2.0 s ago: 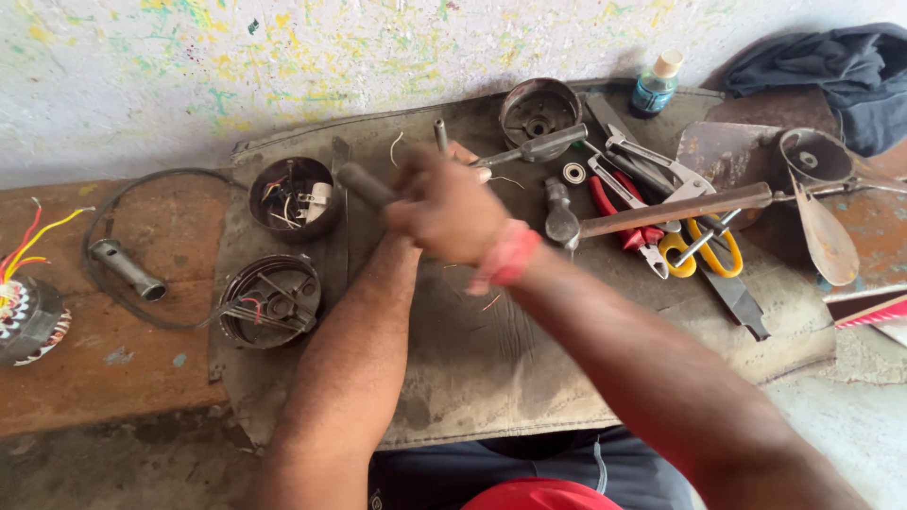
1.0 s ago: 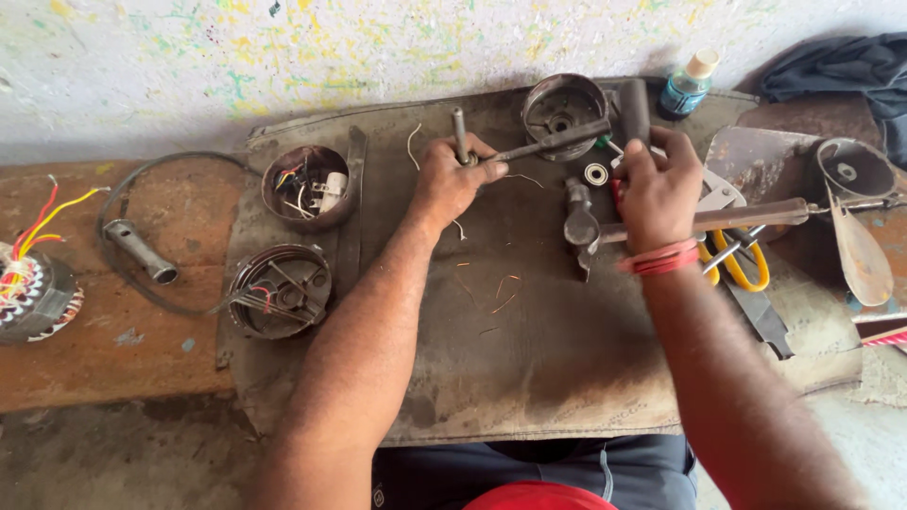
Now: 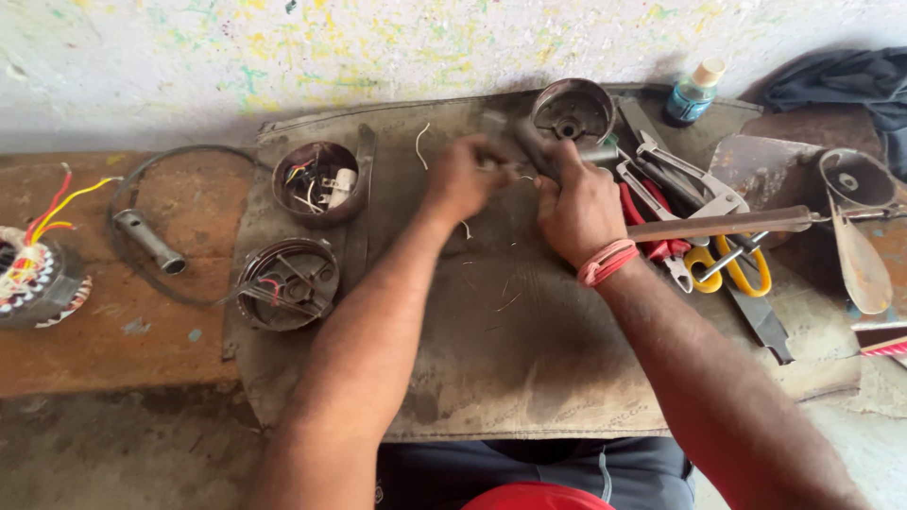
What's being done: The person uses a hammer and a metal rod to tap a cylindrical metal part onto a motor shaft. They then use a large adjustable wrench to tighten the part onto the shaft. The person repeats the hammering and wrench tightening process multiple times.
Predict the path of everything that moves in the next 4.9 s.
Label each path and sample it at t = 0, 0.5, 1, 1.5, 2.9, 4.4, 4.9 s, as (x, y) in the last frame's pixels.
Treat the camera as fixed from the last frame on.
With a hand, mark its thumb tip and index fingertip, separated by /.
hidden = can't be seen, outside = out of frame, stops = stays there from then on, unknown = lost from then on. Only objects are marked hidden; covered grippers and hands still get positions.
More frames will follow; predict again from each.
thick threaded metal rod: (539, 153) (592, 91) (548, 145) (539, 159) (575, 96) (538, 166) (512, 252)
motor rotor with shaft: (486, 156) (471, 157) (467, 155) (461, 153) (468, 160) (458, 154) (458, 153)
flat steel chisel: (584, 154) (546, 155) (530, 160) (561, 145) (547, 166) (559, 150) (552, 146)
left hand: (514, 173)/(502, 166) (505, 172)/(499, 168) (504, 173)/(494, 164) (504, 176)/(493, 167) (499, 185)/(493, 178) (497, 178)/(488, 168) (491, 172)/(485, 164)
right hand: (538, 180)/(544, 147) (597, 131)/(618, 89) (549, 164)/(559, 133) (535, 187)/(545, 163) (577, 145)/(599, 134) (541, 199)/(550, 167) (517, 250)/(532, 243)

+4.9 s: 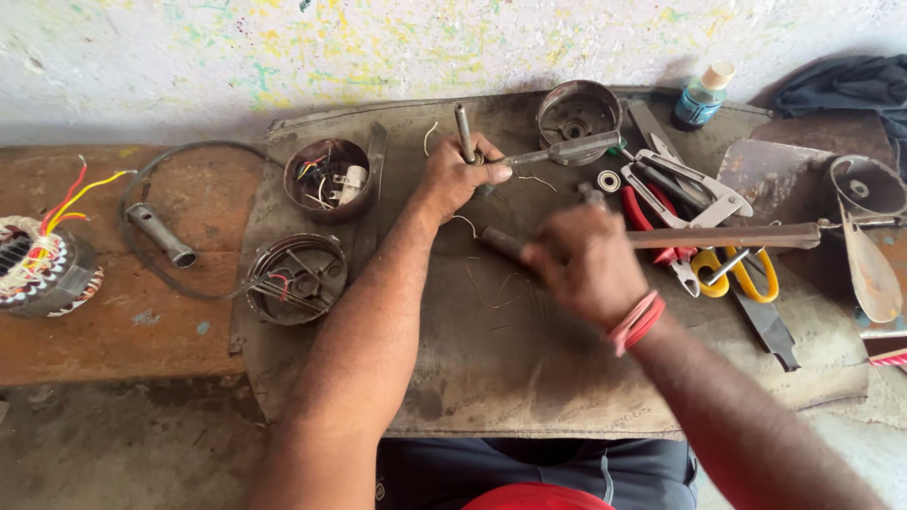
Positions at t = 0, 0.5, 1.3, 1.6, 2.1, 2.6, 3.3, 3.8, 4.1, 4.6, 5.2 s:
thick threaded metal rod: (522, 254) (537, 261) (537, 261) (537, 261) (537, 261) (537, 261) (537, 261) (537, 261) (537, 261) (537, 261) (571, 208)
motor rotor with shaft: (471, 154) (480, 167) (492, 160) (498, 161) (503, 163) (487, 155) (495, 159) (497, 161) (495, 161) (489, 157) (488, 154)
flat steel chisel: (564, 150) (541, 167) (558, 157) (556, 157) (559, 162) (558, 159) (555, 164) (554, 162) (554, 162) (552, 159) (579, 151)
left hand: (502, 174)/(497, 166) (489, 136)/(495, 121) (508, 128)/(489, 126) (522, 133)/(498, 134) (526, 139)/(507, 139) (513, 184)/(511, 150) (530, 185)/(521, 158) (531, 177)/(523, 159) (531, 188)/(523, 161) (527, 178)/(518, 167) (527, 173)/(519, 164)
right hand: (526, 252)/(542, 245) (556, 171)/(544, 158) (578, 163)/(561, 147) (575, 177)/(558, 144) (572, 167)/(556, 155) (571, 166)/(557, 154) (569, 168)/(555, 156) (566, 171)/(552, 157) (572, 176)/(554, 153) (561, 174)/(556, 145) (592, 219)/(584, 205)

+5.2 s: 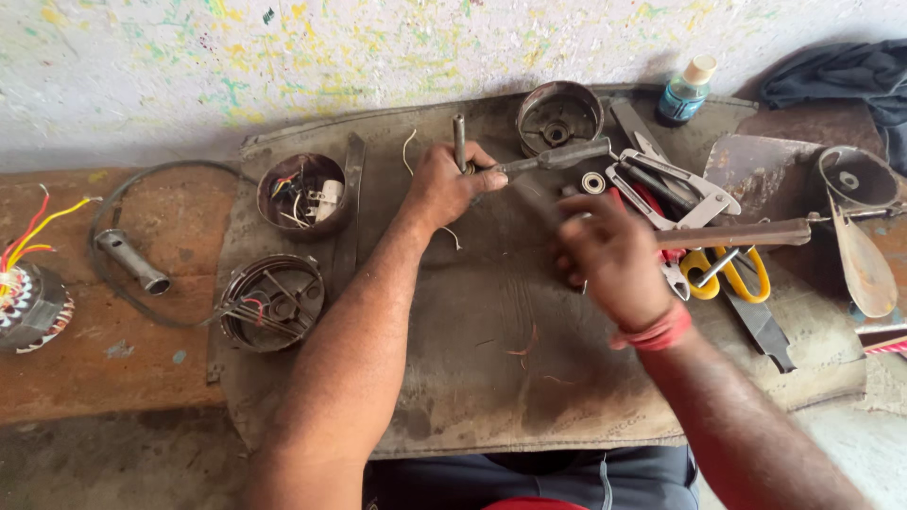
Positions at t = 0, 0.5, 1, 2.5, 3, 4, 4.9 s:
thick threaded metal rod: (550, 215) (634, 160) (621, 169) (578, 119) (535, 166) (637, 103) (535, 150)
flat steel chisel: (556, 156) (549, 151) (550, 164) (537, 158) (513, 164) (548, 161) (524, 175)
right hand: (569, 229)/(562, 213) (644, 172)/(643, 156) (637, 176)/(647, 156) (562, 175)/(602, 131) (532, 180)/(541, 147) (620, 154)/(656, 115) (540, 191)/(551, 162)

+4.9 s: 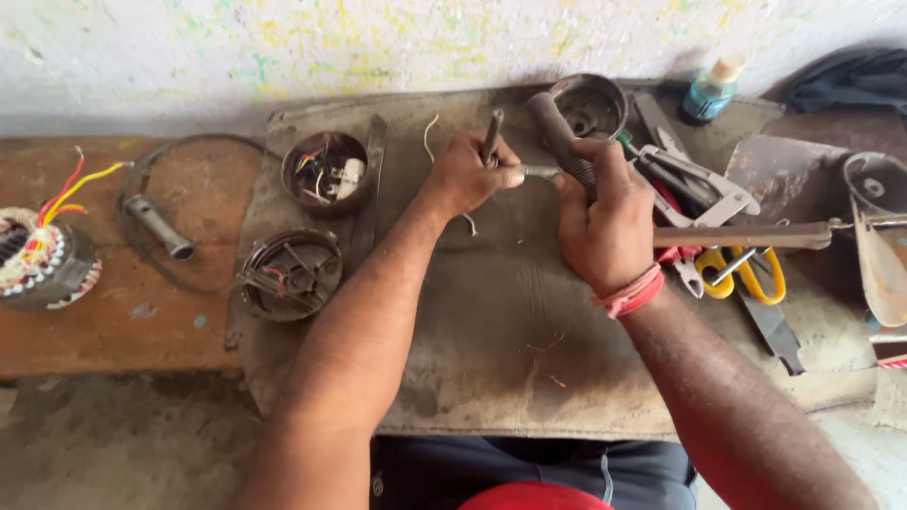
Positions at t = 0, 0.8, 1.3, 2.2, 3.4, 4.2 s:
thick threaded metal rod: (563, 144) (612, 117) (541, 232) (531, 260) stops
motor rotor with shaft: (489, 154) (484, 159) (478, 160) (479, 162) (476, 180) (475, 176)
flat steel chisel: (547, 171) (567, 175) (569, 172) (556, 165) (593, 188) (573, 157)
left hand: (518, 180)/(512, 172) (515, 181)/(509, 175) (509, 179)/(506, 169) (485, 121)/(488, 111) (475, 116)/(488, 107) (487, 129)/(492, 117)
right hand: (567, 185)/(579, 156) (602, 169)/(628, 139) (558, 262)/(559, 233) (565, 180)/(562, 148) (566, 184)/(591, 154) (563, 179)/(585, 161)

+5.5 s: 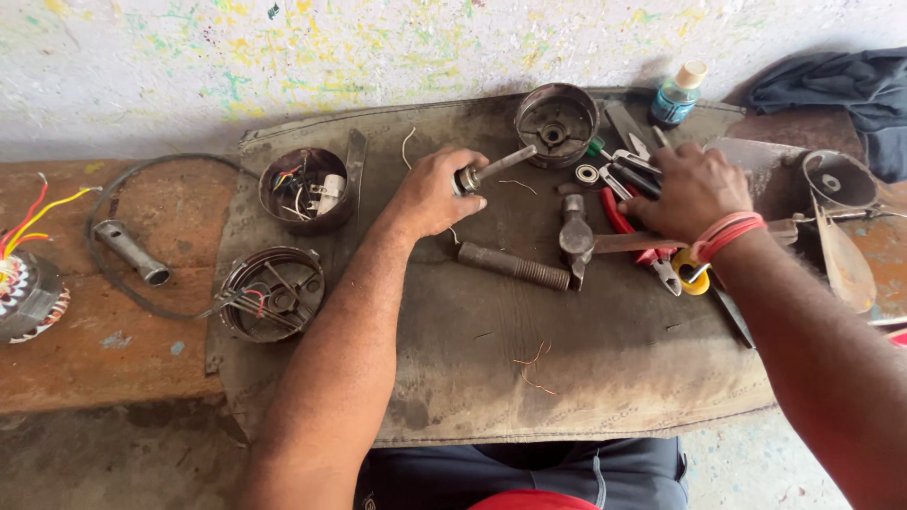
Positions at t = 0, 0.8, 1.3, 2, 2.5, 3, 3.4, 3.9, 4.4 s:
flat steel chisel: (666, 144) hidden hidden hidden hidden hidden (661, 186) stops
two-jaw bearing puller: (672, 203) (680, 180) (694, 135) (568, 211) (560, 203) (547, 208) (542, 217) (538, 222) (543, 217)
ball-peen hammer: (656, 239) (656, 239) (649, 224) (634, 260) stops
left hand: (483, 203)/(484, 163) (480, 209)/(479, 150) (480, 207)/(482, 152) (476, 217)/(477, 164) (467, 222)/(479, 164) (472, 223)/(482, 164) (475, 224)/(484, 164) (480, 221)/(482, 161) (481, 213)/(478, 163)
right hand: (628, 204)/(667, 158) (668, 191)/(707, 176) (694, 141)/(718, 101) (554, 205)/(557, 175) (558, 189)/(560, 168) (521, 176)/(533, 171) (511, 179)/(533, 181) (520, 194)/(527, 185) (525, 191)/(536, 175)

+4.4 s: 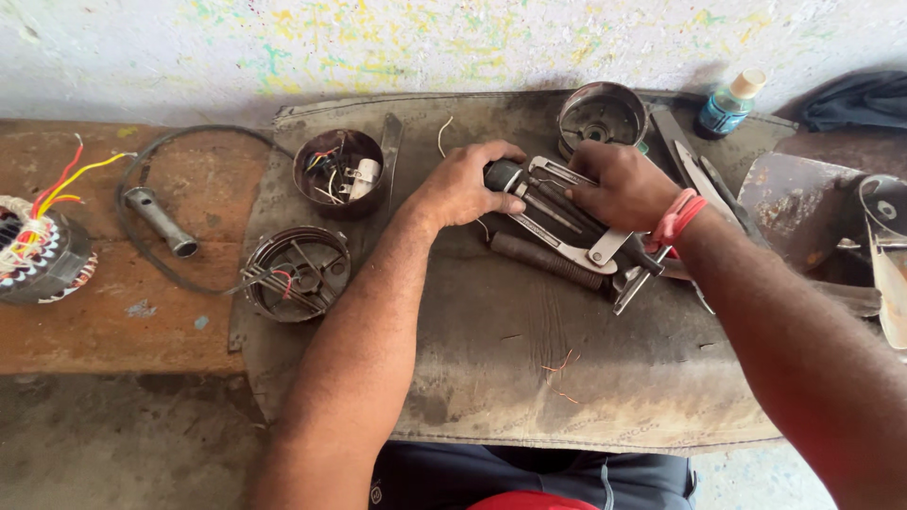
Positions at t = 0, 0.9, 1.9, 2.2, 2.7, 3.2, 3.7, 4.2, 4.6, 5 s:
motor rotor with shaft: (514, 183) (511, 185) (503, 191) (507, 198) (506, 199) (496, 173) (450, 156) stops
two-jaw bearing puller: (584, 220) (568, 226) (567, 223) (569, 226) (565, 231) (578, 220) (568, 226) (574, 210) (573, 199) (572, 195)
left hand: (517, 211)/(518, 158) (517, 171)/(516, 154) (520, 186)/(503, 158) (520, 175)/(507, 163) (521, 175)/(507, 165) (504, 174)/(492, 148) (581, 201)/(563, 174) (581, 244)/(611, 206) (598, 217)/(579, 173) (591, 213)/(587, 171)
right hand: (565, 192)/(576, 176) (575, 203)/(567, 178) (575, 195)/(574, 177) (573, 197)/(573, 183) (567, 205)/(569, 190) (575, 175)/(578, 155) (620, 213)/(649, 205) (634, 232)/(637, 193) (623, 185)/(603, 169) (630, 182)/(643, 170)

